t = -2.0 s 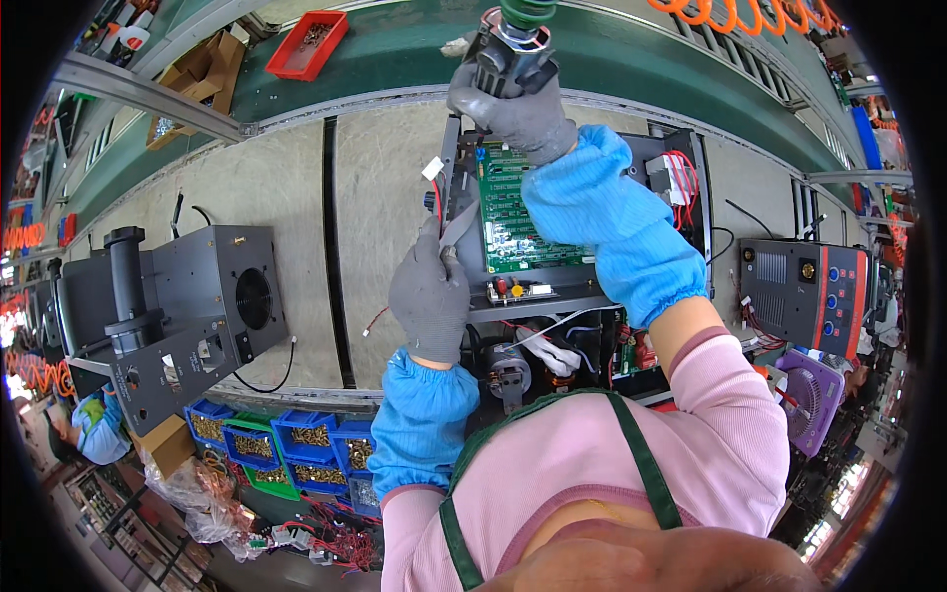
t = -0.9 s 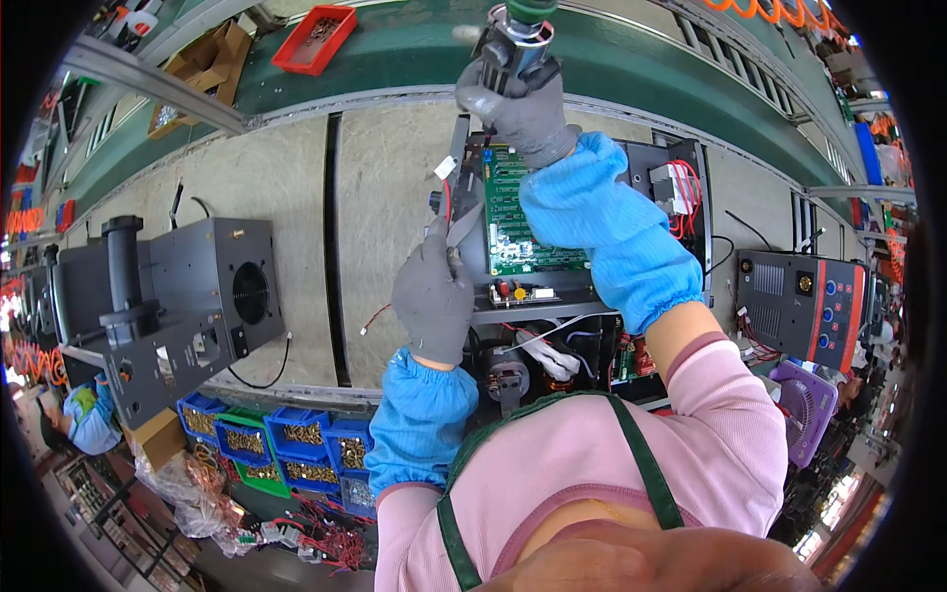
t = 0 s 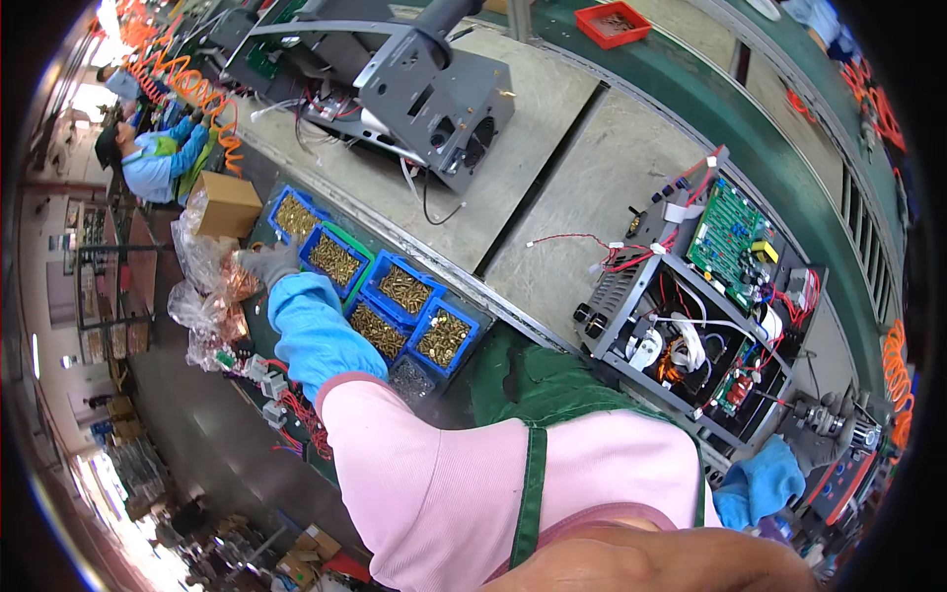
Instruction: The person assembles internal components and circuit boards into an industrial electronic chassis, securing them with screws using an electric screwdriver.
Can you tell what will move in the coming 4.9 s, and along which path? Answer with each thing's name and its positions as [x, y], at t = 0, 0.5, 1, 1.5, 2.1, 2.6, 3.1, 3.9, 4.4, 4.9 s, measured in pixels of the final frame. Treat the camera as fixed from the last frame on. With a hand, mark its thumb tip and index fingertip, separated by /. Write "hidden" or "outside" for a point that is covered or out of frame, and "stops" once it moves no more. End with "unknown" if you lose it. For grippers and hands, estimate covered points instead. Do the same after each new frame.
silver powered screwdriver: [832, 422] [704, 487] [665, 453] [651, 462] hidden hidden hidden hidden hidden [731, 497]
welder chassis with green circuit boards: [707, 303] [707, 303] [707, 303] [707, 303] [704, 293] [686, 273] [729, 257] [739, 285] [736, 277] [752, 294]
orange coiled air hose: [897, 370] [842, 424] [788, 427] [772, 435] [864, 389] [864, 389] [864, 389] [864, 389] [864, 389] hidden
left hand: [292, 236]/[284, 244] [349, 198]/[343, 196] [405, 209]/[412, 206] [501, 212]/[496, 203] [666, 200]/[653, 169] [635, 187]/[615, 170] [656, 161]/[638, 150] [615, 225]/[604, 205] [613, 224]/[605, 186] [666, 301]/[675, 266]
right hand: [642, 524]/[682, 460] [745, 485]/[745, 474] [677, 453]/[682, 449] [665, 467]/[669, 466] [793, 319]/[785, 316] [775, 292]/[767, 286] [827, 264]/[817, 257] [836, 387]/[833, 349] [822, 379]/[828, 342] unknown

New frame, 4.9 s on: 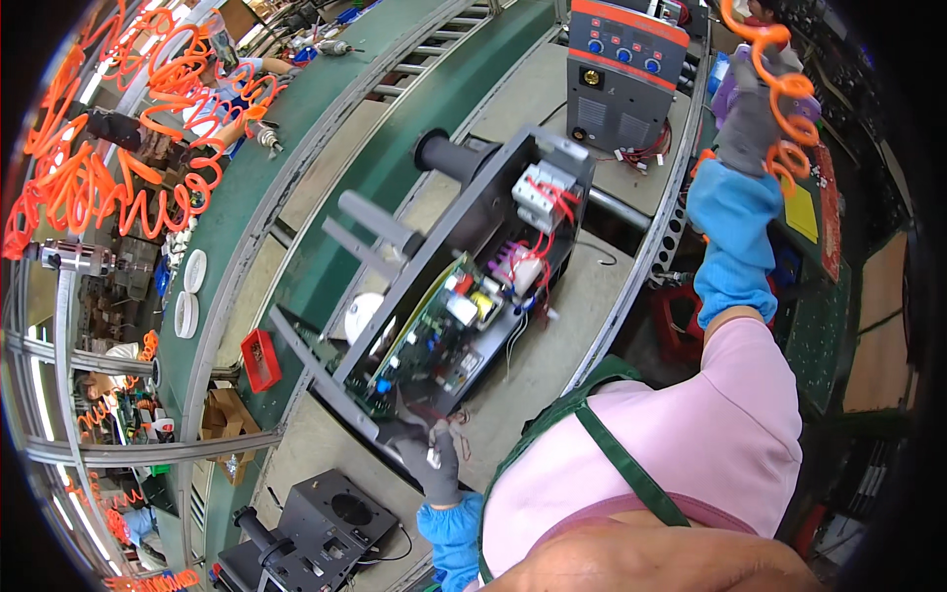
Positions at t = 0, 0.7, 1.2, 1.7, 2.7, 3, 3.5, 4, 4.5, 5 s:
welder chassis with green circuit boards: [451, 289] [535, 160] [548, 137] hidden [545, 137] [536, 133] [562, 89] [606, 74] stops
gray welder chassis with white capacitor: [311, 540] [311, 540] [311, 540] [294, 571] [382, 442] [419, 384] [431, 365] [427, 361] [405, 387] [397, 470]
orange coiled air hose: hidden hidden hidden hidden [549, 5] [561, 26] [557, 11] [567, 111] stops
left hand: [440, 425]/[410, 418] [540, 305]/[489, 254] [541, 254]/[531, 232] [357, 548]/[348, 553] [511, 388]/[491, 381] [547, 362]/[523, 338] [478, 466]/[473, 461] [420, 468]/[416, 473] [405, 464]/[392, 471] outside

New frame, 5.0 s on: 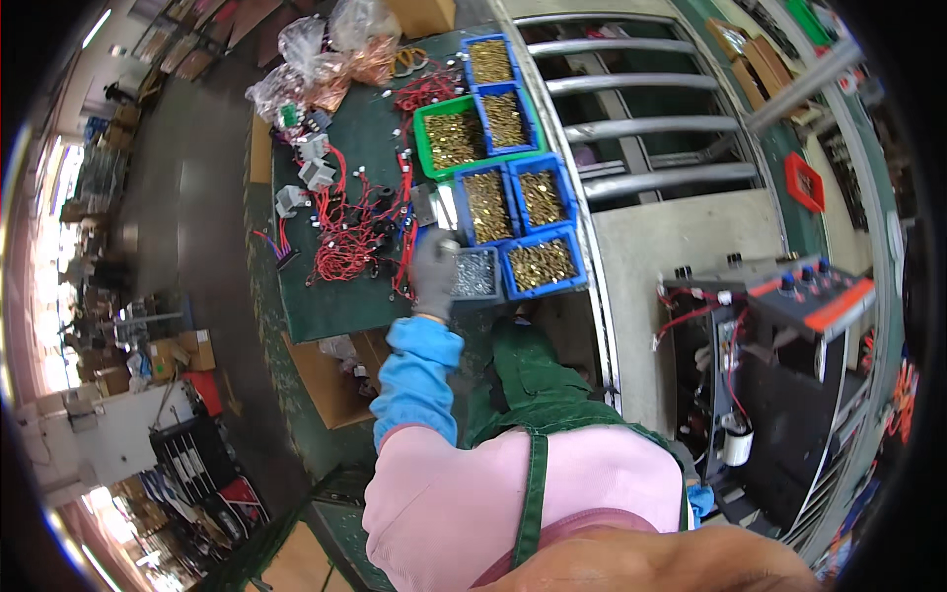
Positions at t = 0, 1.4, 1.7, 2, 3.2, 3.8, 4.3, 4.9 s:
circuit breaker with red wires: [291, 200] [291, 200] [270, 200] [281, 192] [656, 417] [657, 369] stops
left hand: [445, 247]/[439, 235] [331, 220]/[322, 225] [274, 176]/[279, 183] [231, 167]/[245, 170] [611, 395]/[645, 360] [635, 301]/[647, 299] [513, 146]/[512, 137] [496, 119]/[491, 116]
right hand: [648, 455]/[653, 440] [759, 315]/[759, 294] [758, 317]/[758, 295] [750, 308]/[752, 284] [658, 448]/[658, 434] [661, 416]/[665, 407] [658, 421]/[663, 421] [640, 446]/[643, 443]

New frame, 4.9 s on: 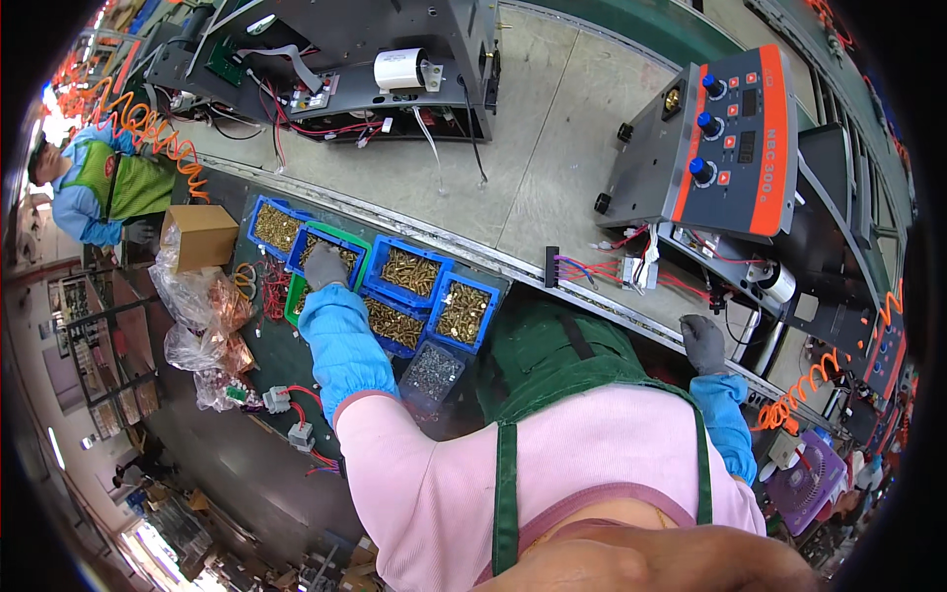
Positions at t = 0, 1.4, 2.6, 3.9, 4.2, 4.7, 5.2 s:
silver powered screwdriver: hidden [727, 397] [747, 374] [741, 369] [755, 373] [778, 379] [822, 393]
circuit breaker with red wires: [639, 272] [639, 272] [639, 272] [639, 272] [636, 272] [632, 271] [667, 349]
orange coiled air hose: [821, 370] [821, 370] [855, 353] [870, 361] [871, 347] [878, 360] [872, 337]
small brass screw: hidden hidden hidden [712, 278] [727, 296] [752, 286] [830, 290]
left hand: [331, 254]/[327, 254] [510, 282]/[510, 275] [722, 377]/[719, 369] [709, 265]/[710, 258] [732, 288]/[726, 278] [628, 278]/[635, 256] [663, 361]/[658, 324]
right hand: [686, 326]/[686, 320] [696, 376]/[696, 372] [763, 410]/[766, 388] [738, 415]/[744, 347] [760, 416]/[750, 350] [782, 422]/[774, 358] [828, 443]/[819, 358]

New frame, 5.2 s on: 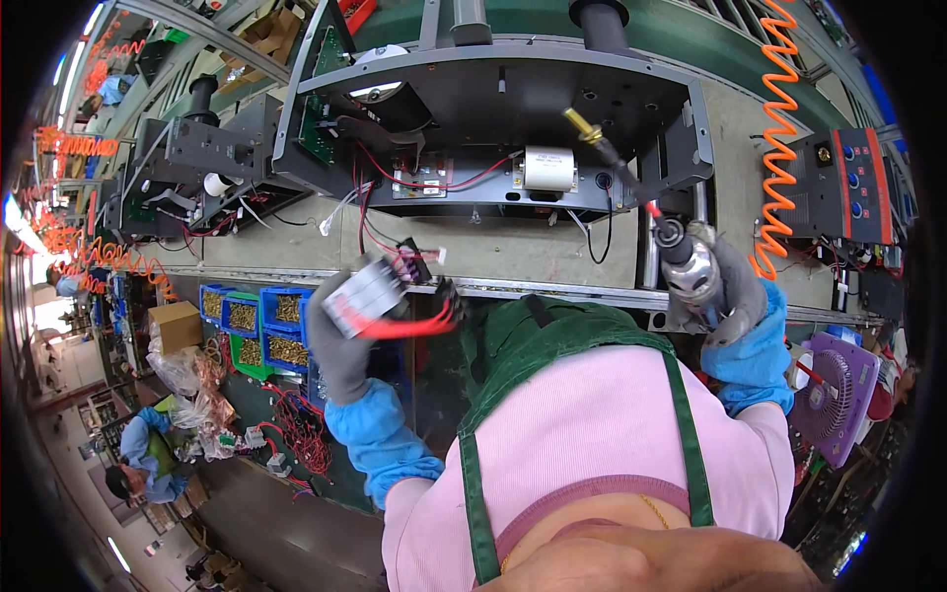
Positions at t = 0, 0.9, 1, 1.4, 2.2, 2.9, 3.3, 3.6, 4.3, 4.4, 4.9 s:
silver powered screwdriver: [687, 269] [749, 180] [741, 180] [700, 224] [700, 241] [699, 239] [702, 240] [768, 201] [740, 192] [743, 189] [757, 168]
circuit breaker with red wires: [365, 297] [592, 142] [619, 144] [551, 145] [513, 144] [558, 136] [600, 123] [604, 132] [598, 128] [597, 129] [605, 125]
orange coiled air hose: [778, 148] [809, 141] [797, 135] [828, 181] [828, 178] [824, 169] [824, 170] [814, 162] [842, 174] [841, 169] [865, 163]
small brass screw: [579, 123] outside outside outside [335, 104] hidden hidden hidden [611, 135] [613, 134] [630, 131]
left hand: [384, 311]/[346, 280] [579, 196]/[550, 111] [614, 193]/[582, 114] [531, 150]/[530, 127] [503, 183]/[501, 170] [577, 179]/[548, 152] [622, 180]/[593, 145] [619, 193]/[602, 147] [606, 201]/[580, 127] [603, 202]/[575, 126] [607, 199]/[573, 124]
right hand: [732, 348]/[671, 224] [767, 263]/[726, 162] [765, 266]/[716, 172] [720, 308]/[695, 197] [727, 313]/[687, 222] [725, 312]/[687, 217] [730, 308]/[690, 223] [787, 262]/[756, 192] [758, 233]/[732, 167] [760, 228]/[735, 162] [780, 209]/[745, 141]

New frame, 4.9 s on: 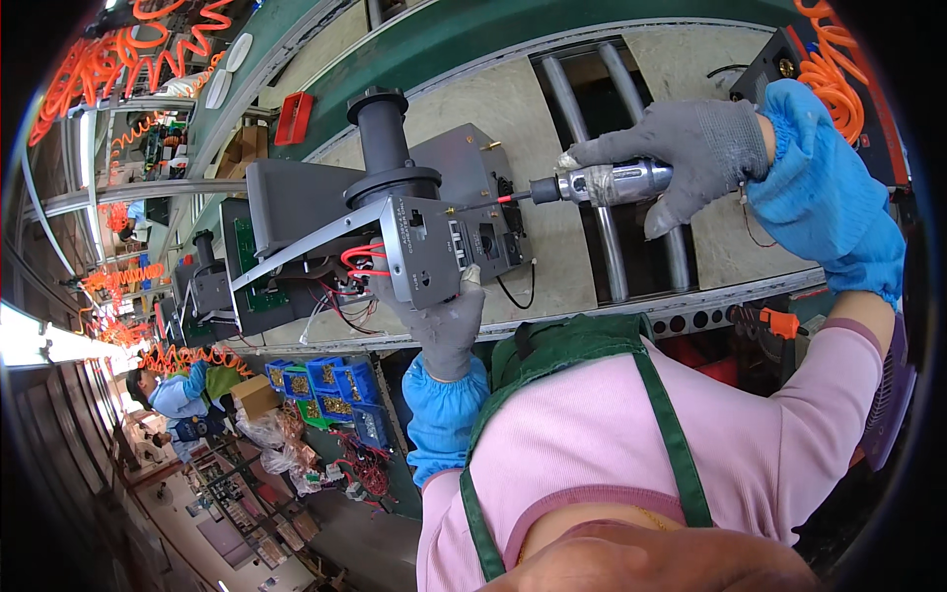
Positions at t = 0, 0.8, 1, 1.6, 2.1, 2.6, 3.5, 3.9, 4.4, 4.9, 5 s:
silver powered screwdriver: [610, 184] [607, 188] [656, 227] [646, 333] [594, 336] [612, 339] [632, 270] [624, 273] [621, 268] [677, 333] [696, 354]
orange coiled air hose: [832, 67] [789, 69] [759, 89] [785, 166] [753, 167] [782, 161] [804, 117] [812, 99] [802, 90] [878, 230] [868, 259]
small brass screw: hidden hidden hidden hidden [474, 316] [469, 342] [476, 270] [467, 277] [464, 274] hidden hidden
left hand: [464, 277]/[387, 243] [467, 277]/[387, 243] [411, 324]/[382, 274] [465, 297]/[468, 295] [462, 323]/[469, 310] [460, 345]/[466, 330] [430, 277]/[392, 228] [444, 260]/[395, 225] [444, 258]/[385, 226] [434, 265]/[385, 232] [435, 267]/[390, 232]
right hand: [665, 225]/[584, 154] [662, 239]/[606, 181] [691, 272]/[666, 244] [661, 375]/[642, 316] [618, 382]/[587, 308] [649, 390]/[599, 313] [672, 324]/[619, 236] [670, 339]/[611, 235] [667, 334]/[609, 235] [723, 365]/[701, 314] [718, 374]/[709, 343]

